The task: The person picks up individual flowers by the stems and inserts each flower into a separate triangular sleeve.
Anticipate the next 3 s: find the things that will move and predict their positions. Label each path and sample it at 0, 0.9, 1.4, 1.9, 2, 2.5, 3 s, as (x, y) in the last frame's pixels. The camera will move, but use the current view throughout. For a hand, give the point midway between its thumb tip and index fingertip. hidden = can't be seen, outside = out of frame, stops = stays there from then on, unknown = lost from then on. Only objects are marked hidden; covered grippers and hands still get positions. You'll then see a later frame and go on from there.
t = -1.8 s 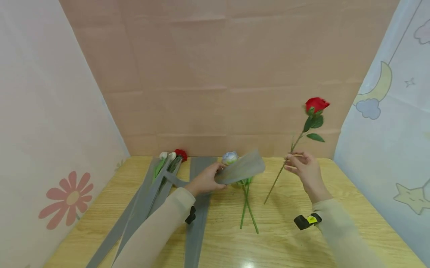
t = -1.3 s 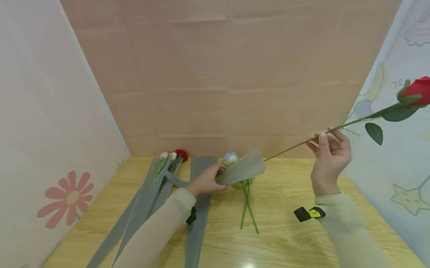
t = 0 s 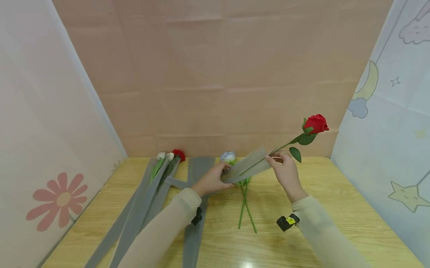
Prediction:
red rose with leafy stem: (290, 143) (285, 148) (284, 151) (282, 150) (282, 150) (282, 144) hidden
left hand: (236, 178) (236, 178) (236, 177) (237, 178) (237, 175) (237, 165) unknown
right hand: (272, 156) (270, 159) (267, 162) (267, 164) (268, 164) (269, 158) unknown

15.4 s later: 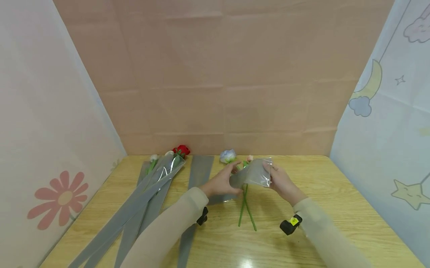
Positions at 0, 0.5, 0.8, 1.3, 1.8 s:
gray triangular plastic sleeve: (237, 180) (233, 191) (232, 188) (232, 187) (235, 180)
left hand: (245, 178) (241, 181) (235, 178) (239, 178) (240, 182)
right hand: (267, 164) (270, 165) (273, 171) (271, 182) (271, 178)

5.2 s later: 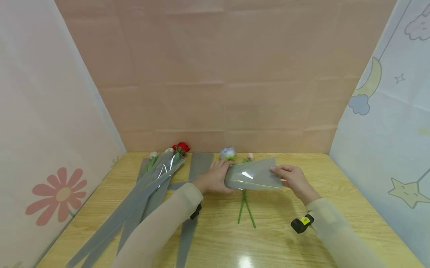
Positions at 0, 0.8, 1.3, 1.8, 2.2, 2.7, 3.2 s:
left hand: (238, 179) (236, 178) (239, 178) (239, 178) (233, 181) (215, 176) unknown
right hand: (275, 171) (279, 171) (279, 169) (277, 173) (281, 172) (284, 174) (284, 174)

